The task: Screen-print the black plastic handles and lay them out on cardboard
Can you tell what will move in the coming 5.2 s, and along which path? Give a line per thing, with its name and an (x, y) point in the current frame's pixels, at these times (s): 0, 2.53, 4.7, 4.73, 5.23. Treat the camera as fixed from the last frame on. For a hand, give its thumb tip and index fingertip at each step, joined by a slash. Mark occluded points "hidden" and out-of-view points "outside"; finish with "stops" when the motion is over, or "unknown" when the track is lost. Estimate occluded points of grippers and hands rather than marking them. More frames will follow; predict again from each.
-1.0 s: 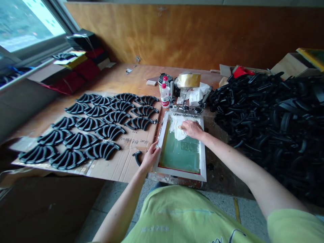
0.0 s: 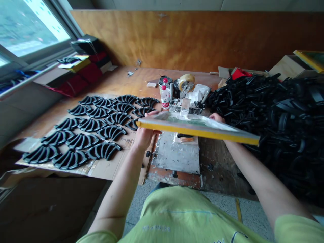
yellow-edged screen-printing frame: (190, 125) (196, 115) stops
small white wiping cloth: hidden (205, 135) (209, 114) (206, 110) hidden
curved black plastic handle: (185, 136) (165, 162) (166, 166) (166, 166) (199, 155)
left hand: (148, 113)/(158, 113) (167, 165)/(167, 174) (168, 168)/(167, 177) (168, 168)/(167, 177) (204, 155)/(199, 165)
right hand: (206, 119)/(206, 118) (205, 134)/(207, 133) (206, 115)/(205, 108) (206, 115)/(205, 108) (222, 120)/(216, 119)

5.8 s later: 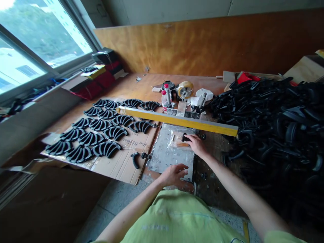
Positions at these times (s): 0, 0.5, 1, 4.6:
yellow-edged screen-printing frame: (178, 122) (178, 122) hidden (175, 148)
curved black plastic handle: (186, 138) (178, 139) hidden hidden
left hand: (188, 171)/(189, 169) (151, 148)/(155, 146) unknown
right hand: (188, 141)/(185, 136) (176, 142)/(173, 135) unknown

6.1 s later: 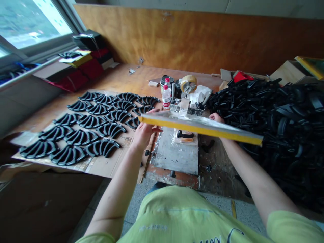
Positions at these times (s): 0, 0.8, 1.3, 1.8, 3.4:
curved black plastic handle: (185, 135) (121, 171) (128, 162) stops
curved black plastic handle: (207, 146) (208, 148) (182, 135) hidden (122, 165)
right hand: (206, 119)/(205, 117) (213, 147)/(207, 146) (185, 137)/(181, 135) (205, 123)/(208, 121) (201, 126)/(201, 125)

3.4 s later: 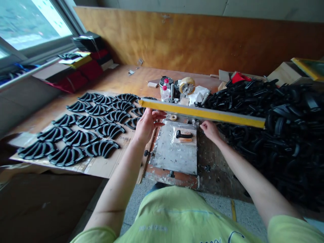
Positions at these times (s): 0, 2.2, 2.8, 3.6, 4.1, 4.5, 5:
yellow-edged screen-printing frame: (193, 113) (183, 144) (180, 147) (184, 143) (193, 112) stops
small wooden squeegee: (184, 101) (184, 101) (182, 135) (187, 104) stops
curved black plastic handle: (128, 161) (128, 161) (128, 161) (128, 161) (128, 161) (123, 161) (121, 163)
curved black plastic handle: (184, 136) (184, 136) (184, 136) (184, 136) (184, 136) (126, 162) (122, 166)
curved black plastic handle: hidden hidden hidden hidden (182, 135) (114, 168) (109, 173)
left hand: (151, 107)/(159, 107) (151, 133)/(157, 134) (159, 149)/(158, 145) (148, 131)/(156, 132) (160, 128)/(167, 128) (125, 163)/(133, 169) (119, 170)/(120, 177)

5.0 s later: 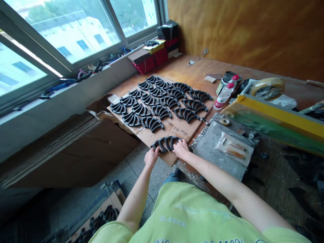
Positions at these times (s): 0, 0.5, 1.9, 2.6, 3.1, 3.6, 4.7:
yellow-edged screen-printing frame: (276, 125) (276, 125) (276, 125) (276, 125) (240, 158) (225, 157) (234, 160)
small wooden squeegee: (321, 119) (321, 119) (321, 119) (321, 119) (321, 119) (281, 135) (299, 125)
curved black plastic handle: (176, 142) (177, 138) (190, 129) stops
curved black plastic handle: (171, 143) (172, 138) (186, 127) stops
curved black plastic handle: (166, 144) (167, 138) (182, 125) stops
curved black plastic handle: (161, 145) (162, 139) (178, 124) stops
curved black plastic handle: (155, 146) (157, 142) (174, 125) stops
curved black plastic handle: hidden hidden (260, 179) (232, 146) hidden hidden hidden
left hand: (160, 147)/(158, 153) (171, 143)/(167, 143) unknown
right hand: (173, 151)/(176, 150) (175, 147)/(176, 147) (260, 184)/(259, 180) (237, 149)/(231, 144) (295, 163)/(277, 159) (241, 132)/(242, 131) (249, 128)/(253, 115)

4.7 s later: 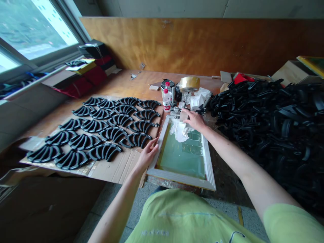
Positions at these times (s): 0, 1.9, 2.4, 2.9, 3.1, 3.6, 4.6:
yellow-edged screen-printing frame: (183, 151) (194, 118) (188, 136) (186, 143) (182, 151) (181, 150) (194, 123)
small wooden squeegee: (184, 115) (186, 110) (186, 110) (186, 110) (186, 110) (180, 138) (186, 108)
left hand: (159, 145)/(159, 141) (149, 109)/(159, 111) (147, 121)/(159, 125) (152, 131)/(159, 133) (160, 148)/(159, 142) (161, 150)/(160, 145) (152, 115)/(160, 113)
right hand: (185, 120)/(184, 110) (188, 141)/(184, 138) unknown

